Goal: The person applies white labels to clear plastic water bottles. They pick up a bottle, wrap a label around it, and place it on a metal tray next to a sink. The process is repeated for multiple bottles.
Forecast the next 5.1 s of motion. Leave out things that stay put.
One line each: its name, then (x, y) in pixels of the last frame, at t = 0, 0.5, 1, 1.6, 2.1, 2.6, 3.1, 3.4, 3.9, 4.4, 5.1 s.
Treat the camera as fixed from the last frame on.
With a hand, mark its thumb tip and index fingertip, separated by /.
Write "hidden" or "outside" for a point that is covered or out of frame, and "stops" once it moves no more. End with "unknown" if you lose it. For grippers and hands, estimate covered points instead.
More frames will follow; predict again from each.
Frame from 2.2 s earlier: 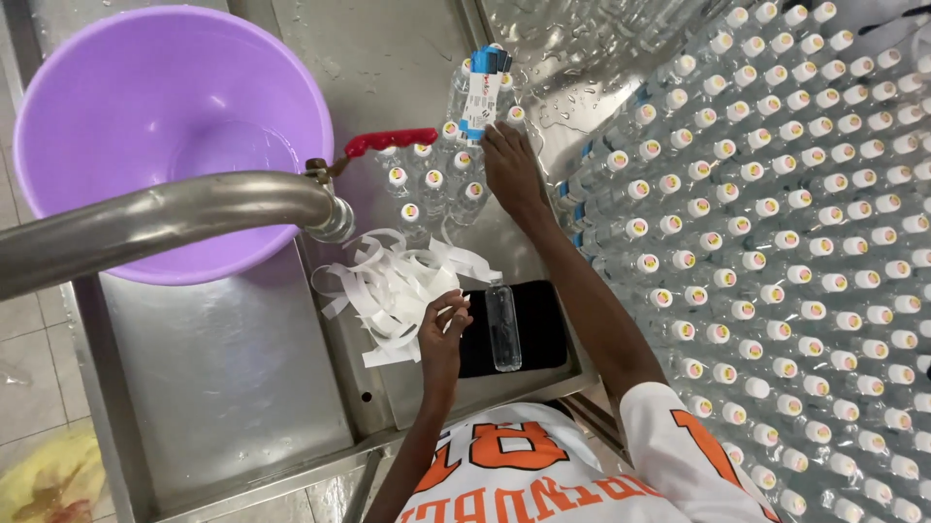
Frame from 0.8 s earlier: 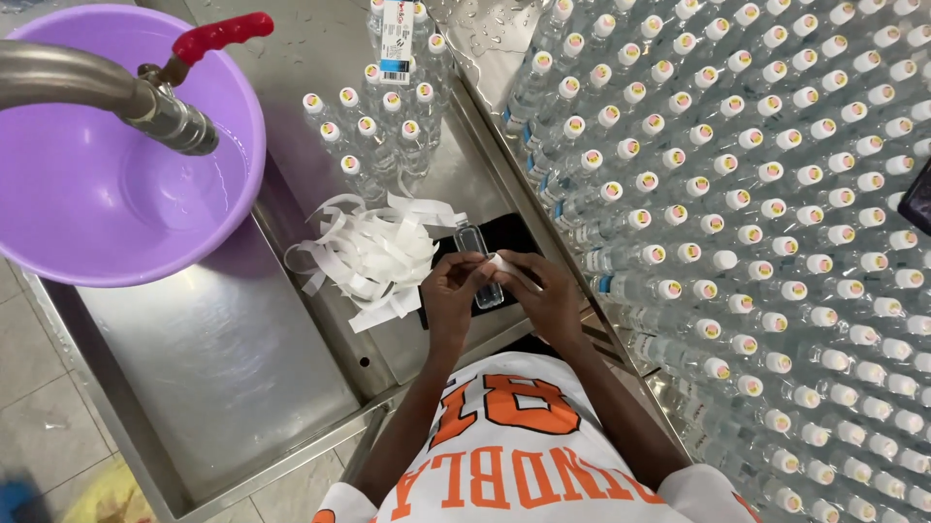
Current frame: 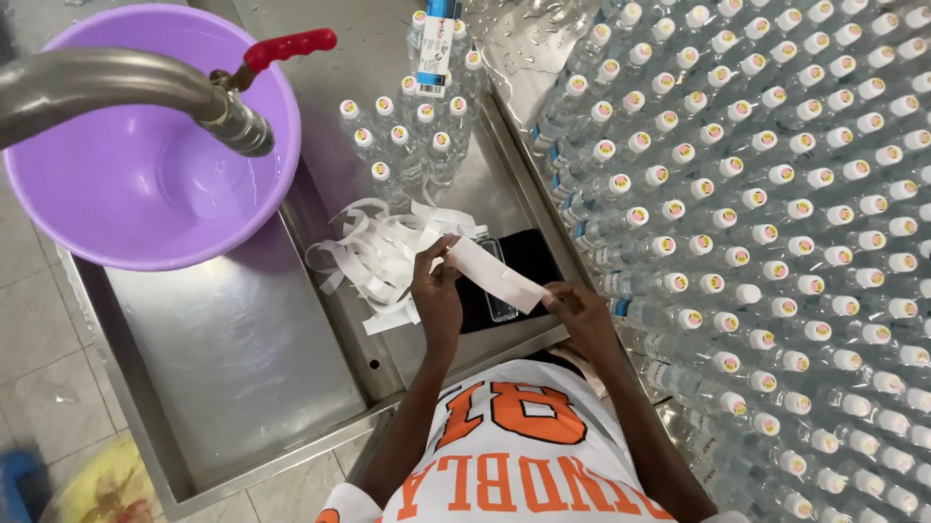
white and blue label: (496, 275) (504, 288) (501, 283) (478, 252) (544, 228) (508, 231) (486, 266) (503, 299) (500, 302) (491, 298) (517, 284)
white backing paper strip: hidden hidden hidden (438, 257) (379, 253) hidden hidden hidden hidden hidden hidden
left hand: (448, 255)/(449, 232) (487, 269)/(489, 247) (496, 274)/(503, 257) (411, 256)/(437, 264) (348, 256)/(368, 261) (505, 273)/(490, 252) (465, 272)/(473, 277) (490, 302)/(485, 304) (487, 304)/(480, 305) (479, 294)/(468, 289) (509, 305)/(500, 300)
right hand: (543, 299)/(544, 294) (521, 267)/(520, 264) (503, 265)/(501, 273) (512, 254)/(503, 259) (588, 224)/(580, 227) (497, 244)/(491, 238) (524, 288)/(511, 294) (521, 293)/(527, 292) (514, 292)/(521, 295) (511, 306)/(517, 310) (533, 287)/(534, 295)

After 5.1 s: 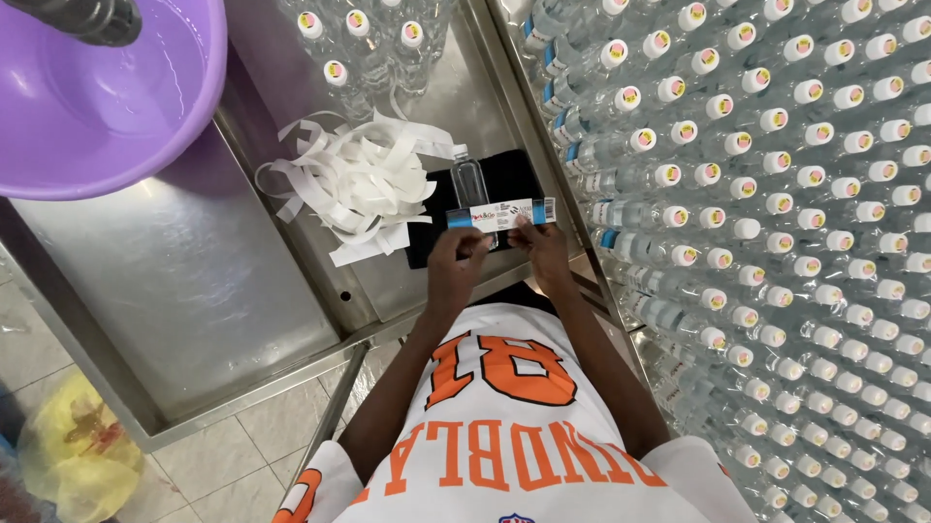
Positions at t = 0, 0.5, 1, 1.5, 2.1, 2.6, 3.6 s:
clear plastic water bottle: (471, 193) (471, 193) (471, 193) (471, 193) (472, 204) (476, 208) (495, 242)
white and blue label: (500, 215) (487, 230) (485, 231) (485, 232) (482, 229) (503, 227) (510, 241)
left hand: (492, 239)/(483, 233) (469, 237)/(461, 243) (470, 238)/(462, 243) (469, 239)/(460, 243) (471, 237)/(465, 243) (453, 225)/(439, 214) (531, 202)/(493, 171)
right hand: (518, 217)/(518, 225) (498, 224)/(503, 233) (494, 225)/(500, 234) (494, 227)/(501, 238) (472, 233)/(508, 214) (491, 248)/(520, 208) (539, 217)/(529, 197)

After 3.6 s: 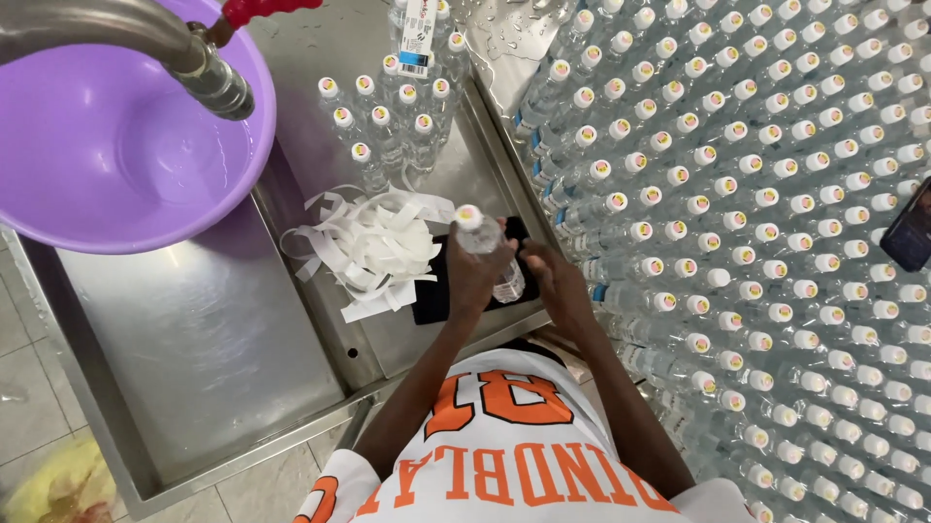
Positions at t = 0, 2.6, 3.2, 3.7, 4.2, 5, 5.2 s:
clear plastic water bottle: (423, 147) (418, 147) (497, 244) (460, 255) (470, 255) stops
right hand: (529, 258)/(521, 244) (410, 153)/(427, 112) (473, 236)/(494, 209) (448, 258)/(473, 218) (454, 249)/(434, 225) (430, 82)/(411, 57) (425, 77)/(411, 65)

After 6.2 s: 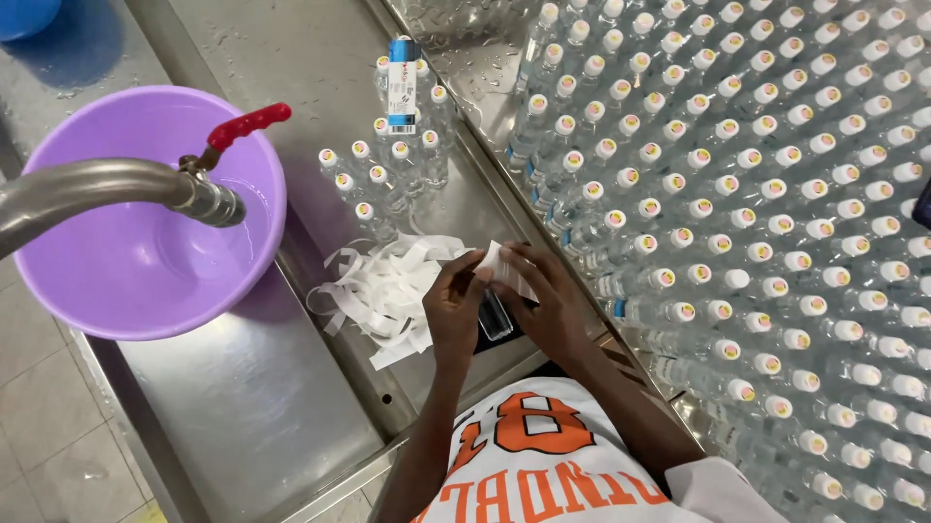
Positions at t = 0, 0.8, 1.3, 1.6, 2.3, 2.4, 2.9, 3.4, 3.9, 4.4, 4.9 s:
white and blue label: (498, 264) (550, 306) (532, 291) (473, 284) (495, 289) (497, 292) (483, 284) (489, 299) (521, 253) (460, 270) (486, 299)
white backing paper strip: hidden hidden hidden hidden hidden hidden hidden (475, 284) (385, 273) hidden hidden
left hand: (484, 269)/(478, 252) (524, 284)/(526, 271) (502, 273)/(506, 261) (455, 258)/(438, 240) (514, 277)/(515, 261) (504, 272)/(510, 262) (456, 274)/(475, 273) (458, 272)/(475, 283) (352, 266)/(371, 272) (422, 272)/(444, 273) (462, 302)/(459, 309)
right hand: (494, 284)/(501, 251) (551, 266)/(546, 264) (553, 265)/(545, 268) (534, 305)/(537, 297) (516, 275)/(517, 269) (512, 276)/(511, 271) (507, 279)/(503, 277) (501, 283)/(499, 280) (574, 254)/(570, 251) (505, 299)/(483, 293) (543, 297)/(538, 284)

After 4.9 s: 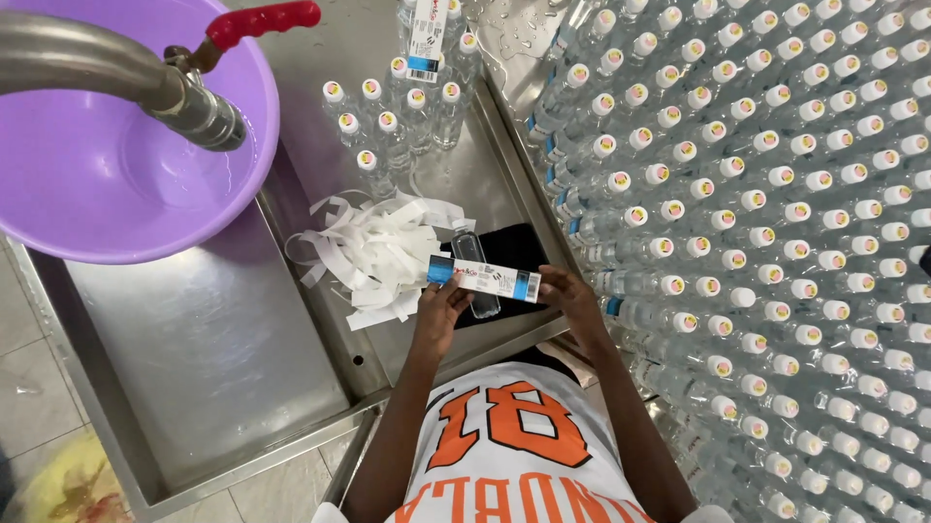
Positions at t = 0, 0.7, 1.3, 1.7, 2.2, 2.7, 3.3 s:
clear plastic water bottle: (474, 270) (474, 270) (474, 270) (474, 270) (472, 263) (478, 276) (494, 291)
white and blue label: (484, 279) (485, 295) (485, 296) (483, 296) (483, 293) (505, 291) (514, 283)
left hand: (455, 276)/(451, 284) (467, 298)/(460, 303) (470, 300)/(463, 303) (470, 300)/(464, 303) (472, 297)/(466, 301) (462, 265)/(445, 255) (471, 251)/(456, 251)
right hand: (542, 285)/(538, 270) (499, 285)/(504, 292) (501, 287)/(503, 295) (499, 288)/(500, 296) (471, 296)/(511, 278) (487, 313)/(530, 275) (490, 303)/(509, 263)

